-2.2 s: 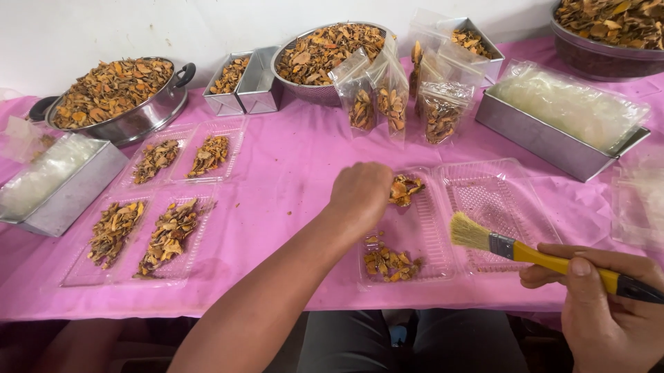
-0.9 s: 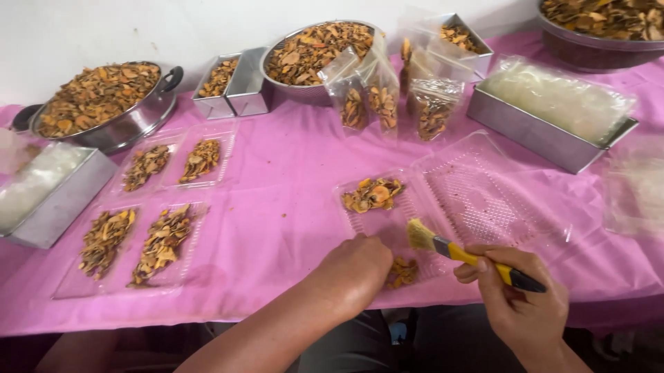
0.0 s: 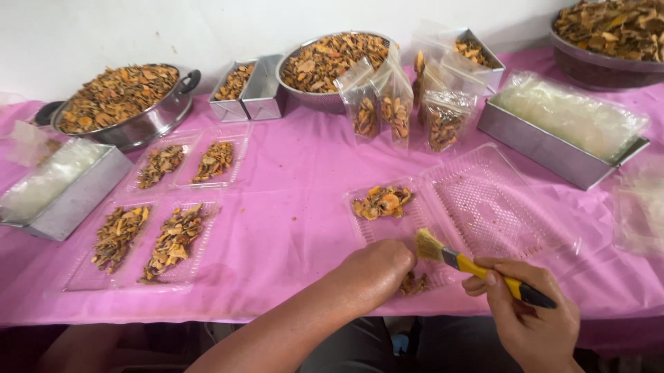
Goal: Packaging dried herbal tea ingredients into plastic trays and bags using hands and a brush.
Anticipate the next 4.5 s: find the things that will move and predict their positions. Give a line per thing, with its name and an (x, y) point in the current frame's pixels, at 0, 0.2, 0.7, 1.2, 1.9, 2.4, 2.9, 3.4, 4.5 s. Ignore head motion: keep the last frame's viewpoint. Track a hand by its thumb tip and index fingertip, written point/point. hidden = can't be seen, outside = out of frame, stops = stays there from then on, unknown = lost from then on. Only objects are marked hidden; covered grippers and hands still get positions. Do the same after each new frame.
yellow-handled paintbrush: (481, 270) (491, 268) (498, 276) (488, 277) (508, 259) (496, 274) (504, 253) (541, 259) (543, 265)
pinch of dried herb slices: hidden hidden (401, 248) (403, 233) (405, 231) (401, 216) (404, 233) hidden hidden
left hand: (387, 278)/(388, 277) (390, 265)/(387, 269) (403, 246)/(414, 238) (401, 234)/(410, 225) (406, 235)/(407, 223) (400, 219)/(401, 209) (405, 233)/(411, 222) (390, 185)/(393, 192) (390, 251)/(395, 255)
right hand: (492, 275)/(495, 268) (505, 271)/(506, 265) (521, 277)/(515, 271) (509, 274)/(498, 265) (540, 263)/(534, 255) (523, 270)/(507, 262) (537, 246)/(534, 247) (570, 254)/(568, 256) (571, 258)/(570, 260)

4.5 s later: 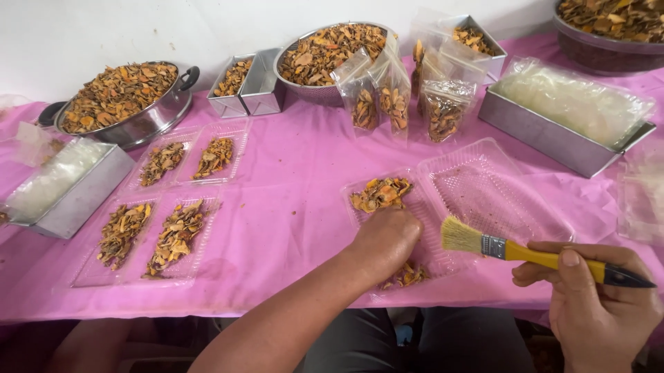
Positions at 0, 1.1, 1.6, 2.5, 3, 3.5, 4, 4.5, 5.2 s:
yellow-handled paintbrush: (542, 259) (542, 260) (532, 264) (530, 263) (527, 263) (489, 263) (480, 268) (494, 264) (540, 251)
pinch of dried herb slices: hidden hidden hidden hidden (395, 276) (401, 234) (393, 240) (393, 235) (400, 177)
left hand: (390, 247)/(395, 251) (364, 216)/(375, 224) (399, 280)/(401, 290) (389, 275)/(398, 281) (375, 277)/(380, 275) (400, 244)/(404, 227) (398, 249)/(401, 231) (393, 240)/(395, 226) (398, 169)/(402, 172)
right hand: (570, 252)/(570, 253) (567, 255)/(568, 255) (556, 261)/(553, 260) (556, 261)/(556, 259) (552, 261)/(550, 260) (514, 267)/(512, 261) (505, 264)/(498, 261) (521, 258)/(513, 258) (567, 247)/(565, 245)

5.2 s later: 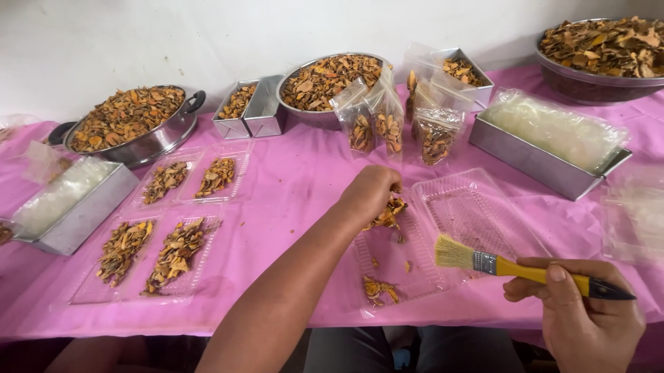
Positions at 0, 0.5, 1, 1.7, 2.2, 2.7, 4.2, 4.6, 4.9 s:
yellow-handled paintbrush: (529, 273) (533, 276) (533, 280) (494, 271) (511, 276) (514, 282) (498, 285) (509, 288) (491, 284)
left hand: (393, 191)/(397, 195) (380, 207)/(387, 218) (383, 246)/(389, 248) (412, 238)/(413, 232) (342, 209)/(354, 212) (346, 260)/(357, 259) (350, 211)/(362, 213) (386, 280)/(387, 285) (389, 275)/(392, 281)
right hand: (554, 270)/(553, 268) (560, 272)/(557, 273) (558, 274)/(549, 275) (517, 268)/(506, 261) (533, 273)/(522, 271) (536, 276)/(526, 277) (518, 279)/(506, 275) (531, 283)/(522, 279) (506, 277)/(495, 274)

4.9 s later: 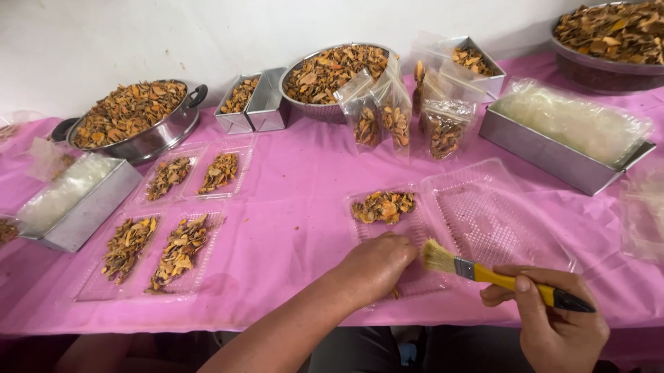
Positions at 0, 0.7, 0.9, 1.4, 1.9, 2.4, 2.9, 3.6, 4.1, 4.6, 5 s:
yellow-handled paintbrush: (504, 280) (492, 281) (493, 281) (492, 283) (490, 282) (497, 277) (494, 280) (523, 281) (506, 288) stops
pinch of dried herb slices: hidden hidden hidden hidden hidden (404, 243) (390, 226) hidden hidden hidden hidden
left hand: (396, 269)/(400, 275) (363, 289)/(377, 297) (376, 288)/(378, 290) (382, 293)/(385, 300) (372, 290)/(372, 292) (406, 246)/(407, 238) (390, 231)/(392, 223) (364, 204)/(379, 208) (388, 294)/(384, 303) (366, 285)/(375, 294) (356, 285)/(369, 289)
right hand: (520, 273)/(508, 270) (506, 279)/(501, 276) (506, 280)/(503, 276) (504, 281)/(503, 276) (505, 279)/(502, 275) (523, 276)/(511, 272) (515, 272)/(499, 270) (543, 274)/(533, 276) (525, 281)/(517, 278) stops

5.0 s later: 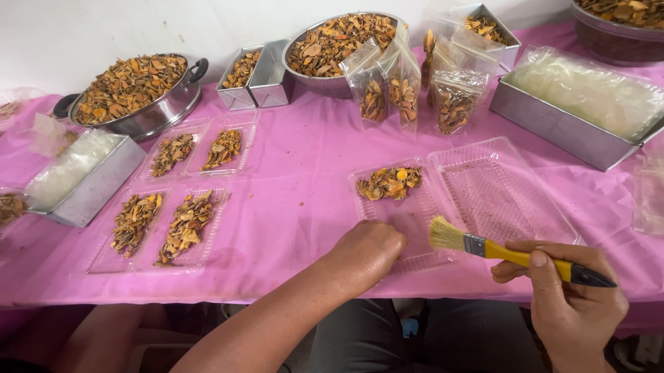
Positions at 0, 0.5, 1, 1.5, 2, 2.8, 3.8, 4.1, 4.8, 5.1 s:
yellow-handled paintbrush: (517, 256) (528, 258) (528, 258) (529, 256) (529, 254) (507, 256) (523, 262) (524, 262) (510, 268) (509, 255)
left hand: (362, 258)/(375, 261) (392, 242)/(402, 241) (361, 265)/(370, 258) (384, 263)/(380, 268) (377, 266)/(373, 269) (414, 214)/(422, 207) (377, 258)/(372, 268) (362, 259)/(366, 261) (402, 245)/(407, 245) (405, 196)/(406, 194)
right hand: (536, 249)/(527, 247) (549, 250)/(536, 248) (548, 251)/(532, 247) (554, 251)/(541, 245) (553, 249)/(539, 247) (531, 258)/(527, 254) (541, 255)/(533, 250) (542, 252)/(536, 250) (537, 267)/(530, 259) (532, 249)/(515, 244)

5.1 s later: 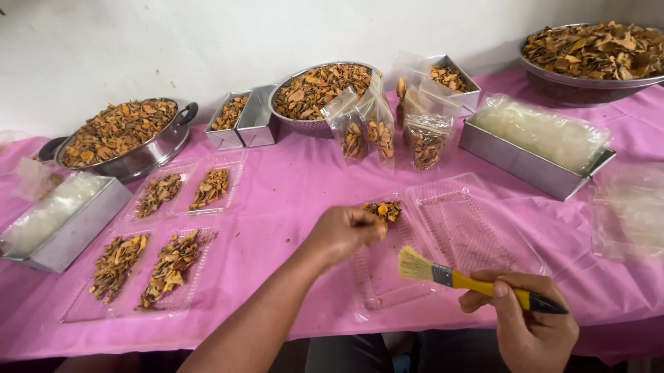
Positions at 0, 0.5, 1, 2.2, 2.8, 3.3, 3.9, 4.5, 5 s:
yellow-handled paintbrush: (479, 286) (490, 292) (506, 259) (486, 229) (477, 193) (464, 220) (387, 220) (391, 217) (391, 217)
open clear plastic clamshell tray with herbs: (427, 243) (431, 242) (426, 239) (381, 245) (399, 237) (399, 232) (390, 226) (395, 212) (395, 212)
left hand: (384, 231)/(385, 228) (333, 208)/(347, 202) (369, 334)/(374, 330) (453, 341)/(457, 334) (414, 292)/(407, 261) (412, 283)/(404, 277) (411, 269)/(388, 268) (407, 276)/(398, 272) (391, 167)/(397, 147)
right hand: (499, 279)/(485, 275) (501, 295)/(494, 292) (519, 263)/(516, 253) (497, 234)/(493, 221) (485, 205)/(484, 201) (465, 225)/(457, 222) (386, 262)/(365, 250) (420, 184)/(401, 171) (566, 119)/(574, 119)

